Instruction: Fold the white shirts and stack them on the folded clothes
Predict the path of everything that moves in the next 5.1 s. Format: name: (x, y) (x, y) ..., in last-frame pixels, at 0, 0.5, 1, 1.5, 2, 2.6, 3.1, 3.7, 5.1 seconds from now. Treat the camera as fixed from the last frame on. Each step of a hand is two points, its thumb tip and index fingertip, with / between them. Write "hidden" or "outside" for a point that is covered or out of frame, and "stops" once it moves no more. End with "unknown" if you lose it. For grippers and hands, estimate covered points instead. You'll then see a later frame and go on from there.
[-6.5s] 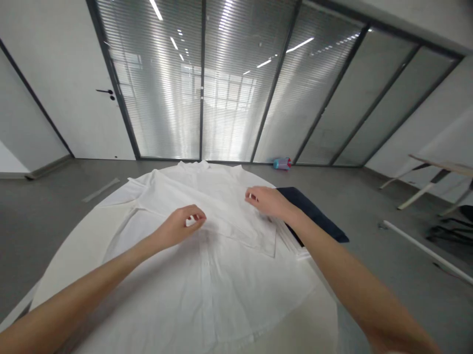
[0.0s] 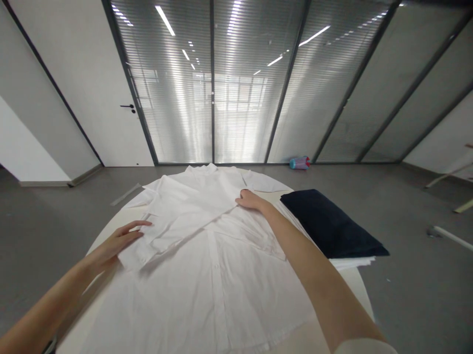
white button-up shirt: (211, 246) (212, 243) (213, 244) (211, 252) (213, 253) (212, 252) (213, 253) (213, 256) (210, 252)
left hand: (147, 233)/(151, 226) (150, 235)/(152, 237) (156, 238)/(153, 241) (174, 222)/(172, 217) (220, 226)/(224, 214) (214, 218)/(219, 208) (203, 225)/(205, 209) (149, 285)/(160, 261) (185, 246)/(189, 225)
right hand: (238, 200)/(239, 200) (238, 198)/(232, 191) (234, 197)/(234, 190) (256, 222)/(257, 218) (274, 250)/(275, 249) (272, 252)/(275, 256) (228, 203)/(229, 192) (212, 219)/(210, 212) (213, 191)/(217, 181)

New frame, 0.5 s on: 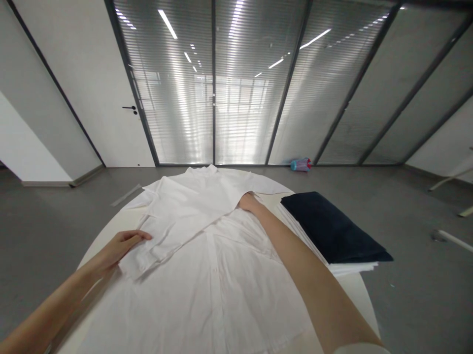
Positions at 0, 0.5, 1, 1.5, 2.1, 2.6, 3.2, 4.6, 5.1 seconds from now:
white button-up shirt: (211, 246) (212, 246) (210, 255) (212, 256) (210, 255) (211, 256) (212, 259) (209, 254) (209, 249)
left hand: (148, 237)/(150, 239) (154, 240)/(151, 243) (172, 224)/(170, 218) (220, 229)/(223, 216) (213, 221)/(218, 210) (202, 227)/(205, 211) (146, 288)/(158, 264) (183, 248)/(188, 227) (184, 249)/(189, 227)
right hand: (238, 200)/(232, 193) (234, 199)/(233, 192) (255, 225)/(256, 221) (274, 253)/(274, 253) (272, 256)/(275, 260) (228, 205)/(229, 194) (211, 221)/(209, 214) (213, 192)/(217, 183) (225, 180)/(233, 175)

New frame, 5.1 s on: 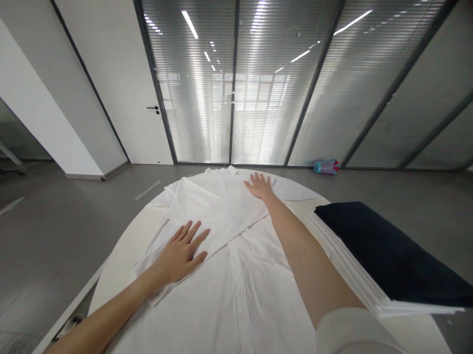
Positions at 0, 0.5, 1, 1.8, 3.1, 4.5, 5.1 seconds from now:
white button-up shirt: (229, 256) (233, 261) (238, 275) (234, 265) (228, 256) (233, 258) (234, 258)
left hand: (204, 254)/(209, 231) (204, 252)/(207, 232) (246, 250)/(248, 245) (214, 206)/(213, 195) (216, 176)/(210, 174) (240, 179)/(241, 175) (224, 183)/(217, 174)
right hand: (246, 182)/(254, 177) (254, 199)/(255, 191) (320, 288)/(316, 283) (262, 269)/(259, 239) unknown

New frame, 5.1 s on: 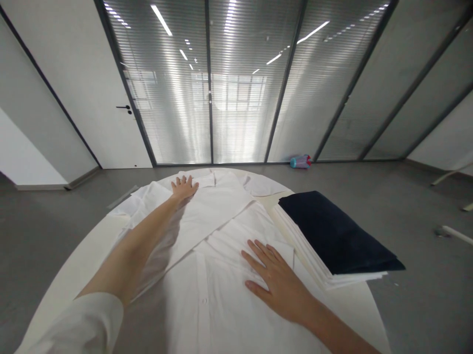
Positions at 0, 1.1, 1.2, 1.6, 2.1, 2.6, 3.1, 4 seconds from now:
white button-up shirt: (205, 258) (206, 257) (207, 257) (205, 255) (206, 257) (207, 257) (200, 274) (196, 302)
left hand: (198, 183)/(191, 175) (220, 189)/(215, 186) (219, 188)/(217, 186) (202, 177)/(197, 171) (197, 181)/(190, 178) (199, 182)/(197, 176) (164, 296)/(185, 280) outside

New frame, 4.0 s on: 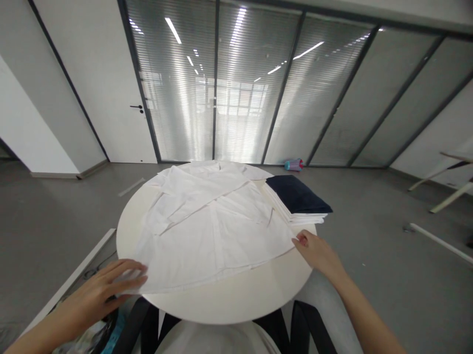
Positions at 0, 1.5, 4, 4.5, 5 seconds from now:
white button-up shirt: (214, 221) (208, 218) (198, 235) (197, 236) (192, 211)
left hand: (128, 290)/(146, 281) (242, 245)/(251, 239) unknown
right hand: (294, 240)/(298, 244) (242, 165)/(248, 166) (207, 170)/(211, 167) (206, 172)/(211, 168) unknown

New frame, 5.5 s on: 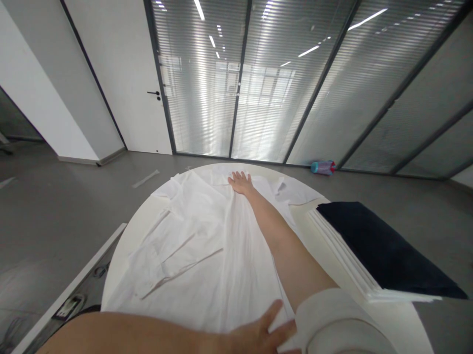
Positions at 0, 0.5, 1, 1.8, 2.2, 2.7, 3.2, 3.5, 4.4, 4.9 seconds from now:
white button-up shirt: (214, 258) (217, 254) (218, 255) (218, 263) (216, 258) (216, 261) (225, 259) (220, 263) (230, 272) (231, 261)
left hand: outside outside outside/(273, 345) (181, 204)/(170, 204) (182, 203)/(173, 201) (181, 201)/(177, 199) (182, 194)/(182, 191) (179, 194)/(181, 191) (201, 191)/(197, 190) (206, 183)/(201, 175)
right hand: (229, 178)/(233, 173) (230, 176)/(233, 170) (230, 176)/(231, 168) outside outside outside outside outside outside outside

